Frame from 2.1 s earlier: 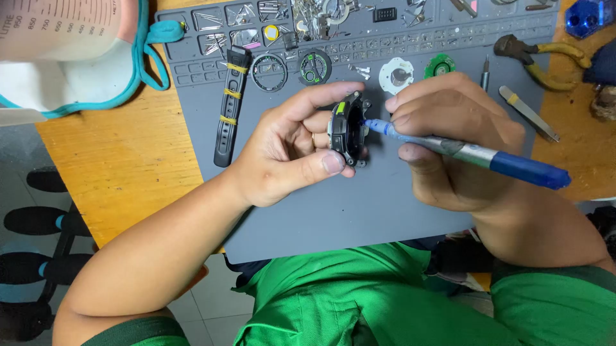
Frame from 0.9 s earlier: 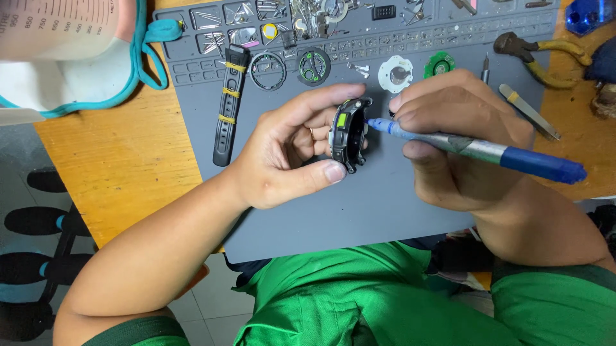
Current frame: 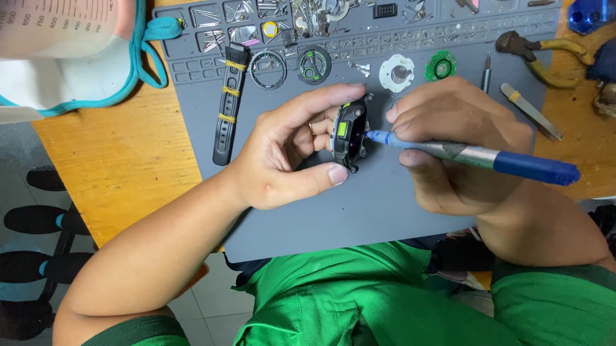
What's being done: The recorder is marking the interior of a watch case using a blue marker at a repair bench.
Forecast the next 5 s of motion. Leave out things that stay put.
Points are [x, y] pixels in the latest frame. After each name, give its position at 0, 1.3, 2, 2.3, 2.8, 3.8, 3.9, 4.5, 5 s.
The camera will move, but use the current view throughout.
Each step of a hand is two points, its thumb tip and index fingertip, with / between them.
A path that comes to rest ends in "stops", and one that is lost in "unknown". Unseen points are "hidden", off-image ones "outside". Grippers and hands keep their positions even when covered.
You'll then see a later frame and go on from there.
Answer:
right hand: [406, 153]/[402, 134] [408, 147]/[403, 125] [407, 148]/[402, 130] [406, 146]/[398, 124] [402, 140]/[397, 126] [409, 145]/[402, 132] [412, 145]/[403, 131] [405, 150]/[399, 137] [411, 140]/[404, 129]

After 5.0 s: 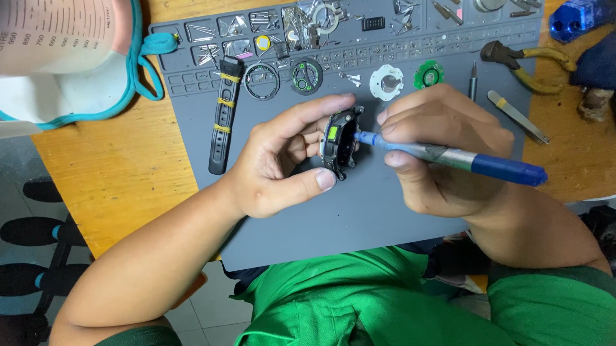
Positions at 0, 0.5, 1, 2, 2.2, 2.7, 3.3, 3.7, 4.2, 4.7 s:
blue and silver marker: [450, 157] [444, 157] [443, 159] [445, 158] [471, 154] [492, 141] [485, 145] [481, 143] [456, 154] [451, 149]
left hand: [331, 179]/[345, 102] [333, 183]/[348, 107] [342, 185]/[349, 111] [348, 187]/[346, 117] [344, 189]/[342, 110] [334, 179]/[335, 113] [308, 154]/[348, 116] [330, 172]/[339, 107] [337, 177]/[338, 110] [341, 182]/[343, 111]
right hand: [394, 147]/[388, 137] [386, 152]/[381, 139] [386, 156]/[383, 142] [386, 158]/[384, 141] [407, 155]/[400, 137] [444, 146]/[435, 124] [433, 152]/[427, 126] [434, 149]/[426, 128] [396, 153]/[391, 141] [390, 149]/[388, 142]

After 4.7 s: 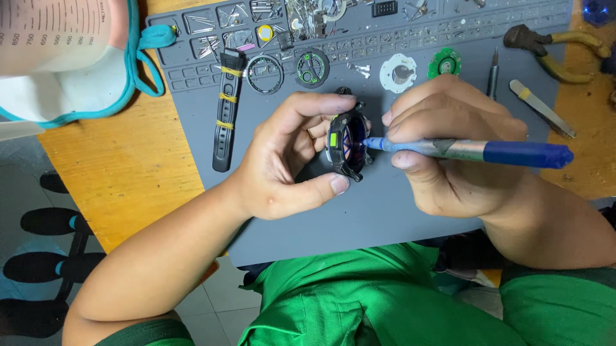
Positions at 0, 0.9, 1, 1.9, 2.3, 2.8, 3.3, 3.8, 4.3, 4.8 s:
black watch case: [348, 143] [351, 144] [351, 144] [345, 133] [344, 140] [345, 140] [349, 142] [352, 141] [335, 131] [329, 121]
blue and silver marker: [466, 150] [463, 152] [465, 153] [471, 156] [458, 164] [462, 163] [466, 159] [463, 160] [493, 176] [473, 173]
left hand: [344, 182]/[347, 105] [348, 183]/[352, 108] [347, 181]/[350, 107] [328, 159]/[351, 96] [319, 149]/[360, 105] [321, 149]/[361, 109] [328, 155]/[360, 113] [334, 160]/[362, 109] [299, 132]/[356, 104] [298, 101]/[352, 87]
right hand: [396, 149]/[396, 140] [400, 149]/[391, 144] [399, 148]/[395, 145] [402, 147]/[398, 134] [394, 154]/[394, 135] [396, 153]/[394, 133] [400, 151]/[396, 134] [399, 151]/[397, 131] [418, 168]/[419, 132] [409, 164]/[408, 133]

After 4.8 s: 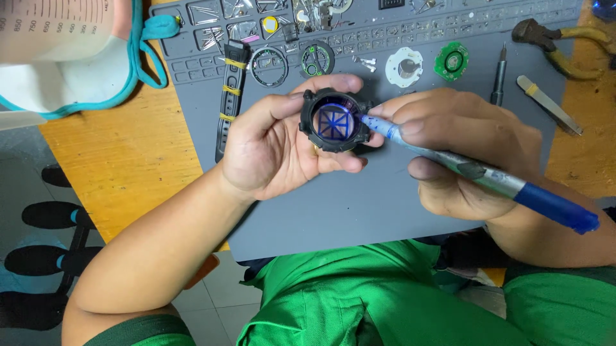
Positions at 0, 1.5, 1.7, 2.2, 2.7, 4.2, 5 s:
black watch case: [334, 120] [343, 129] [344, 132] [346, 135] [345, 133] [348, 141] [350, 143]
blue and silver marker: [477, 172] [445, 152] [448, 151] [446, 153] [449, 146] [463, 145] [466, 142]
left hand: [304, 99]/[357, 86] [323, 133]/[366, 96] [326, 136]/[368, 97] [328, 136]/[370, 103] [329, 132]/[370, 103] [334, 150]/[369, 97] [340, 154]/[370, 96]
right hand: [414, 163]/[413, 132] [390, 142]/[382, 126] [390, 142]/[383, 133] [389, 143]/[381, 130] [390, 137]/[385, 126] [396, 144]/[392, 131] [398, 144]/[394, 125]

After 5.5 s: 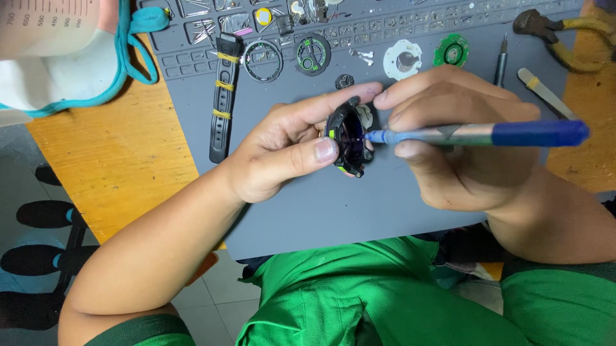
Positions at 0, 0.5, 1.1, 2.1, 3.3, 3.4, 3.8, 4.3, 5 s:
black watch case: [346, 137] [345, 136] [323, 117] [329, 130] [361, 180] [365, 164] [368, 169] [369, 178] [370, 179]
blue and silver marker: [475, 135] [524, 120] outside hidden [419, 159] [427, 149] [433, 146] [499, 121] [476, 188]
left hand: [333, 148]/[370, 89] [330, 148]/[350, 100] [295, 87]/[368, 87] [304, 94]/[388, 110] [336, 132]/[387, 158] [321, 130]/[360, 153] [363, 210]/[350, 140] [361, 225]/[352, 150] [369, 226]/[349, 153]
right hand: [401, 145]/[398, 124] [474, 106]/[472, 73] unknown

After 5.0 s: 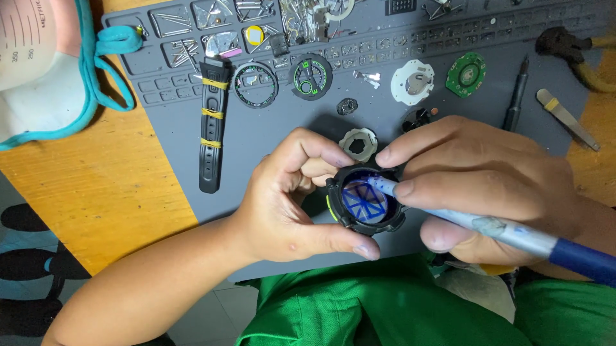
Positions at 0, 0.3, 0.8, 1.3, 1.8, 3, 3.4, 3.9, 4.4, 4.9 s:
black watch case: [366, 199] [365, 198] [365, 194] [368, 193] [368, 194] [365, 182] [366, 182] [368, 173] [363, 169] [367, 189]
blue and silver marker: [496, 228] [493, 232] [495, 224] [486, 236] [487, 239] [514, 209] [510, 226] [521, 190] [500, 233] [535, 137]
left hand: [365, 253]/[342, 168] [366, 253]/[342, 171] [369, 250]/[337, 164] [374, 247]/[339, 166] [375, 246]/[337, 166] [378, 231]/[341, 152] [379, 229]/[344, 152] [370, 214]/[341, 153] [365, 209]/[337, 148] [335, 226]/[373, 146]
right hand: [434, 240]/[404, 189] [424, 235]/[397, 189] [433, 227]/[409, 186] [408, 233]/[397, 188] [406, 230]/[397, 188] [465, 197]/[446, 180] [437, 213]/[425, 180] [499, 188]/[472, 169] [430, 229]/[430, 188] [538, 159]/[535, 117]

